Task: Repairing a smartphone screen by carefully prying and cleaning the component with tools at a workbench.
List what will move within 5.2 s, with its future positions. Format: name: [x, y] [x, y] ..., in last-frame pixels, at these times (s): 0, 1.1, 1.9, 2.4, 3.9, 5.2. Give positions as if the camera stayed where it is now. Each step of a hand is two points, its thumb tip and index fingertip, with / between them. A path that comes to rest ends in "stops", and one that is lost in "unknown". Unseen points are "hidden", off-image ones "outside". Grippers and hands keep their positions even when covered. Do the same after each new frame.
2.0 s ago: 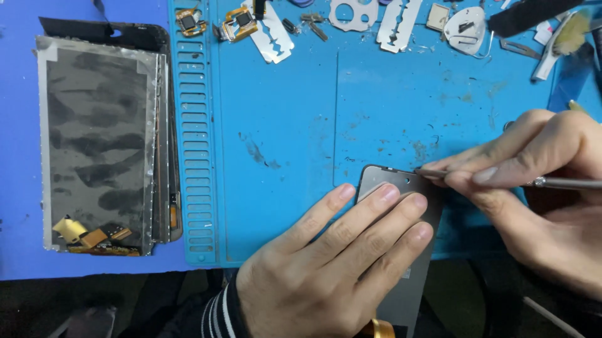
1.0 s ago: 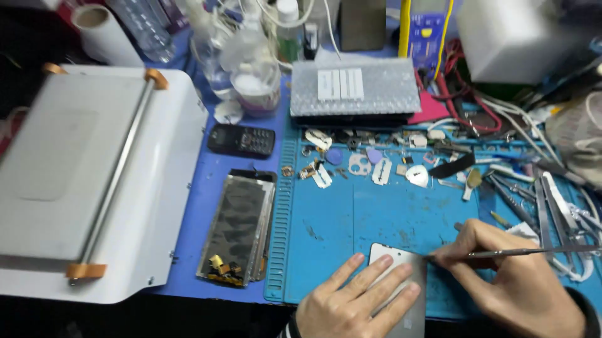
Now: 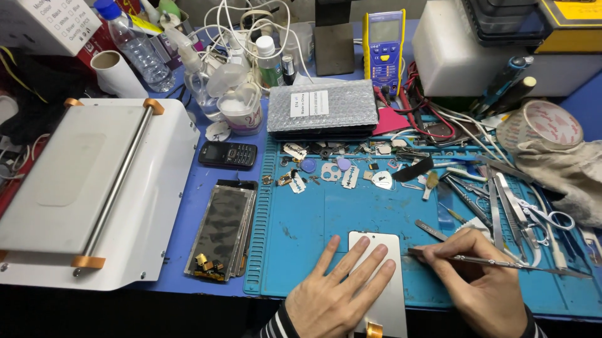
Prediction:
smartphone display panel with gray metal back and orange flex cable: [378, 289] [368, 243] [392, 264] [396, 260] [404, 260] [405, 261]
silver-handled scraper blade tool: [499, 264] [502, 188] [558, 192] [562, 192] [546, 196] [551, 191]
left hand: [371, 295]/[391, 265] [360, 245]/[379, 214] [383, 262]/[410, 231] [395, 259]/[421, 225] [403, 259]/[426, 223] [403, 261]/[427, 225]
right hand: [428, 261]/[436, 261] [429, 193]/[447, 184] [486, 190]/[506, 173] [493, 195]/[503, 186] [471, 198]/[496, 179] [471, 193]/[509, 176]

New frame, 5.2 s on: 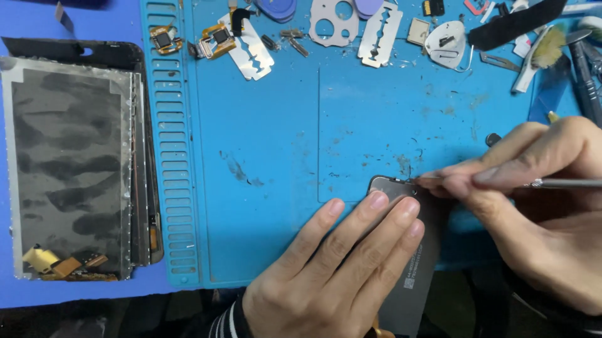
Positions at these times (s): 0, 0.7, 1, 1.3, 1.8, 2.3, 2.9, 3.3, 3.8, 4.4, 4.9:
silver-handled scraper blade tool: [549, 183] [559, 184] [547, 179] [536, 176] [547, 181] [564, 185] [565, 189] [553, 190] [557, 188] [532, 173] [546, 175]
right hand: [464, 187]/[505, 168] [463, 181]/[472, 180] [455, 178]/[468, 180] [452, 184]/[485, 162] [461, 187]/[488, 172] [467, 194]/[504, 179] [471, 195]/[506, 178] [453, 197]/[490, 181] [470, 195]/[491, 193] [444, 180]/[479, 157] [453, 177]/[463, 172]

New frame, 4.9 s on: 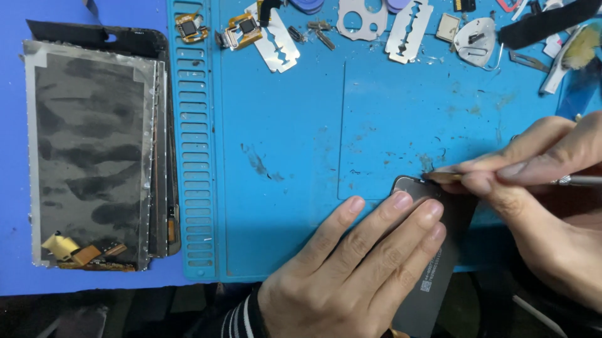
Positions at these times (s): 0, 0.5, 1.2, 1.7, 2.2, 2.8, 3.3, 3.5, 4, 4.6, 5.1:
silver-handled scraper blade tool: [572, 180] [565, 191] [550, 186] [538, 188] [565, 195] [549, 190] [550, 186] [561, 189] [556, 192] [556, 193] [555, 184]
right hand: [474, 179]/[484, 175] [464, 184]/[498, 165] [454, 185]/[481, 182] [445, 188]/[482, 171] [473, 182]/[477, 186] [459, 185]/[496, 171] [457, 186]/[496, 166] [462, 184]/[479, 185] [456, 188]/[502, 173] [452, 187]/[498, 185] [456, 186]/[500, 176]

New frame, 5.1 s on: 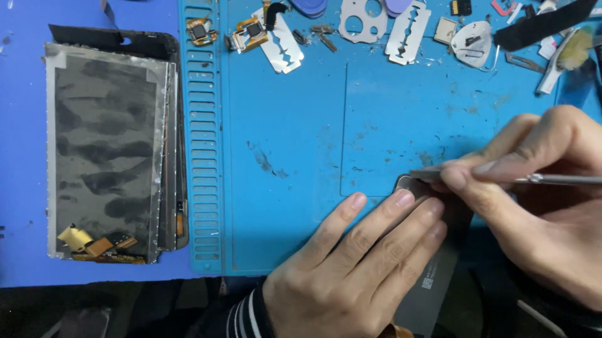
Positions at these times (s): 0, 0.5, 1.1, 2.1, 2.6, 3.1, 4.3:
silver-handled scraper blade tool: [550, 178] [548, 177] [559, 189] [549, 189] [538, 197] [535, 211] [545, 222]
right hand: [455, 182]/[497, 172] [454, 183]/[498, 174] [460, 183]/[484, 188] [454, 186]/[486, 172] [450, 190]/[492, 179] [448, 200]/[486, 185] [449, 202]/[487, 187]

